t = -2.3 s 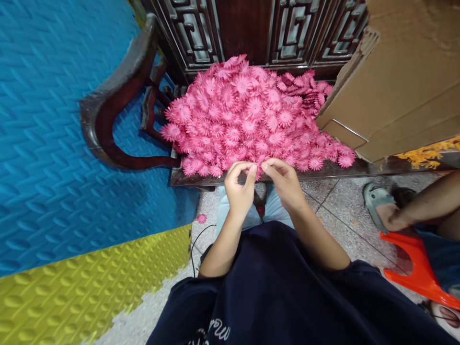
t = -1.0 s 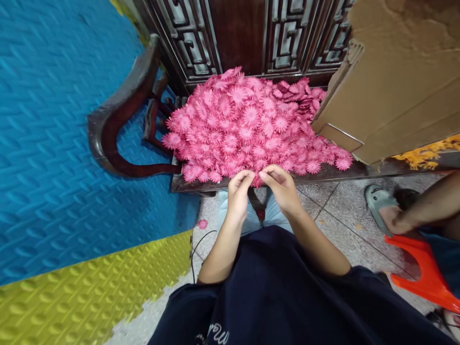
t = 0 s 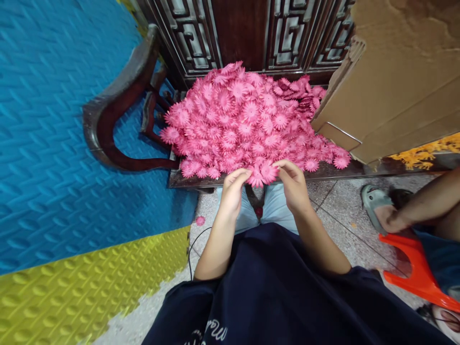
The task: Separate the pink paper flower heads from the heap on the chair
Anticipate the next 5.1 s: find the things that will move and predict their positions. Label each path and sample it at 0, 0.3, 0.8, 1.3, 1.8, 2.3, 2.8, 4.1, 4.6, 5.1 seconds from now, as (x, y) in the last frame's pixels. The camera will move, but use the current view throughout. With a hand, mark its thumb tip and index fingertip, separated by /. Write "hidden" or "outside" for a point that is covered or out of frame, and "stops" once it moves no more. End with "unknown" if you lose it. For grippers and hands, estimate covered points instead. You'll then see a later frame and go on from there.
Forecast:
pink paper flower head: (256, 176) (252, 173) (248, 173) (252, 176) (254, 176) (258, 176) (256, 173) (253, 166) (251, 168) (250, 148)
pink paper flower head: (268, 172) (268, 170) (280, 173) (266, 190) (265, 186) (267, 189) (268, 184) (256, 174) (255, 176) (257, 156)
left hand: (252, 172)/(251, 174) (248, 170)/(247, 171) (241, 170)/(240, 172) (250, 174)/(253, 178) (253, 172)/(255, 176) (258, 173)/(256, 173) (249, 170)/(249, 173) unknown
right hand: (274, 168)/(272, 171) (275, 166)/(274, 165) (285, 167)/(286, 172) (253, 181)/(253, 177) (258, 174)/(256, 174) (260, 173)/(260, 176) (263, 169)/(263, 172) (257, 164)/(256, 166) (255, 164)/(255, 166) (253, 147)/(253, 149)

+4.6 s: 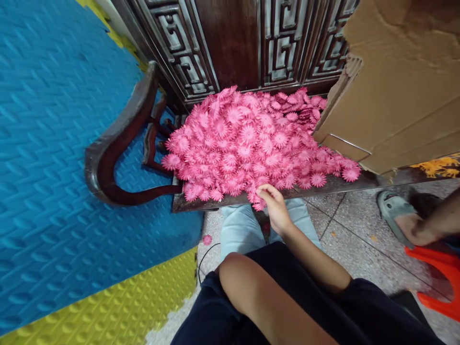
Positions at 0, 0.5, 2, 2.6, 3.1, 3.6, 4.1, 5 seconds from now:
pink paper flower head: (254, 194) (252, 174) (256, 163) (255, 173) (266, 188) (262, 193) (261, 195) (264, 196)
pink paper flower head: (259, 202) (260, 182) (273, 179) (268, 180) (273, 191) (267, 197) stops
right hand: (258, 190)/(258, 191) (254, 173)/(254, 174) (274, 165)/(269, 165) (274, 167)/(269, 167) (275, 177)/(265, 175) (268, 196)/(272, 193) (269, 196)/(271, 191) (270, 195)/(269, 195)

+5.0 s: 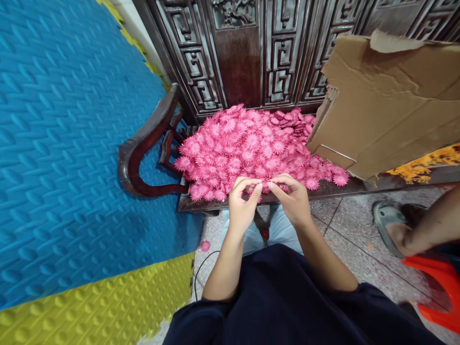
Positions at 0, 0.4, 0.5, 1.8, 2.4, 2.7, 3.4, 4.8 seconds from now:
pink paper flower head: (264, 185) (262, 184) (262, 183) (257, 187) (241, 183) (244, 183) (237, 182) (230, 169)
pink paper flower head: (267, 188) (267, 187) (267, 186) (265, 185) (270, 180) (268, 181) (240, 121) hidden
left hand: (261, 184)/(262, 182) (262, 187)/(258, 181) (260, 187)/(257, 183) (251, 183)/(251, 184) (236, 182)/(235, 180) (238, 181)/(239, 180) (229, 182)/(228, 179) (222, 173)/(222, 174)
right hand: (269, 184)/(268, 184) (268, 186)/(267, 185) (268, 186)/(268, 185) (270, 185)/(273, 183) (279, 179)/(281, 179) (274, 181)/(278, 180) (251, 126)/(256, 117) (263, 169)/(263, 167)

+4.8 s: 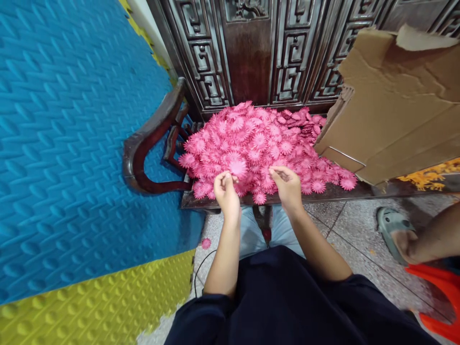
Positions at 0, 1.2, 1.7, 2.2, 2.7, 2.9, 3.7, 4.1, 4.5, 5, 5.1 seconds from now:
bunch of pink paper flower heads: hidden (300, 115) (300, 115) (299, 115) (274, 146) (260, 180) (267, 202) (266, 189) (269, 188) stops
left hand: (228, 172)/(228, 173) (204, 165)/(182, 159) (209, 159)/(196, 153) (218, 158)/(209, 153) (265, 165)/(257, 154) (252, 176)/(254, 178) (246, 187)/(245, 182) (257, 188)/(260, 182) (264, 189)/(262, 182) (259, 188)/(260, 190) (261, 189)/(261, 191)
right hand: (271, 170)/(271, 167) (293, 116)/(292, 115) (290, 129)/(293, 126) (304, 117)/(301, 113) (279, 152)/(284, 145) (263, 183)/(268, 177) (260, 206)/(264, 197) (265, 188)/(265, 182) (266, 186)/(265, 178) (265, 189)/(264, 180) (265, 190)/(264, 181)

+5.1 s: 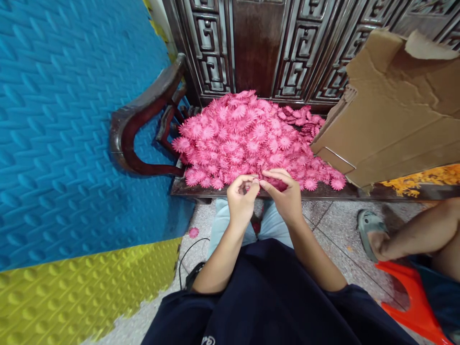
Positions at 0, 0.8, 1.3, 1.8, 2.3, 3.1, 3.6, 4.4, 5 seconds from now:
bunch of pink paper flower heads: (266, 180) (267, 184) (266, 192) (266, 190) (287, 178) (266, 192) (262, 192) (261, 187) (283, 180)
pink paper flower head: hidden hidden hidden hidden (241, 175) (256, 190) (253, 189) (246, 181) (234, 152)
left hand: (257, 180)/(257, 182) (263, 183)/(259, 182) (263, 189)/(253, 192) (257, 193)/(245, 196) (235, 175)/(226, 183) (257, 184)/(251, 187) (253, 181)/(245, 186) (237, 176)/(230, 182) (227, 150)/(218, 155)
right hand: (261, 181)/(261, 172) (266, 183)/(265, 179) (261, 190)/(261, 186) (269, 183)/(267, 185) (294, 171)/(289, 170) (263, 186)/(263, 186) (261, 188)/(260, 187) (267, 186)/(267, 189) (287, 183)/(287, 185)

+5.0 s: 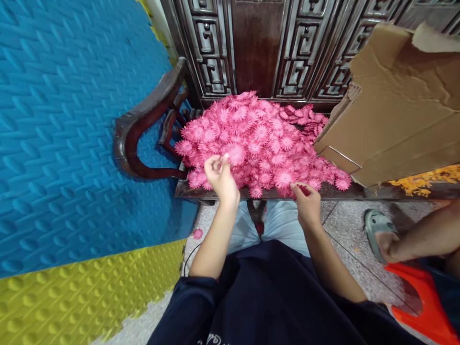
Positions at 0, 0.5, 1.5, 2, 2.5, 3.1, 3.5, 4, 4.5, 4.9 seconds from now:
bunch of pink paper flower heads: (285, 181) (279, 184) (278, 197) (278, 195) (280, 196) (280, 195) (276, 197) (274, 197) stops
pink paper flower head: (235, 154) (246, 114) stops
left hand: (228, 152)/(220, 158) (254, 146)/(251, 144) (274, 187)/(274, 191) (273, 190)/(272, 194) (276, 189)/(277, 188) (275, 189)/(275, 191) (271, 189)/(267, 196) (269, 186)/(257, 196) (271, 188)/(261, 196) (278, 193)/(264, 201)
right hand: (290, 184)/(290, 186) (284, 185)/(284, 188) (279, 193)/(277, 191) (279, 194)/(279, 193) (280, 193)/(279, 191) (282, 189)/(279, 189) (277, 191)/(277, 193) (268, 194)/(268, 187) (270, 195)/(270, 187) (276, 194)/(271, 189)

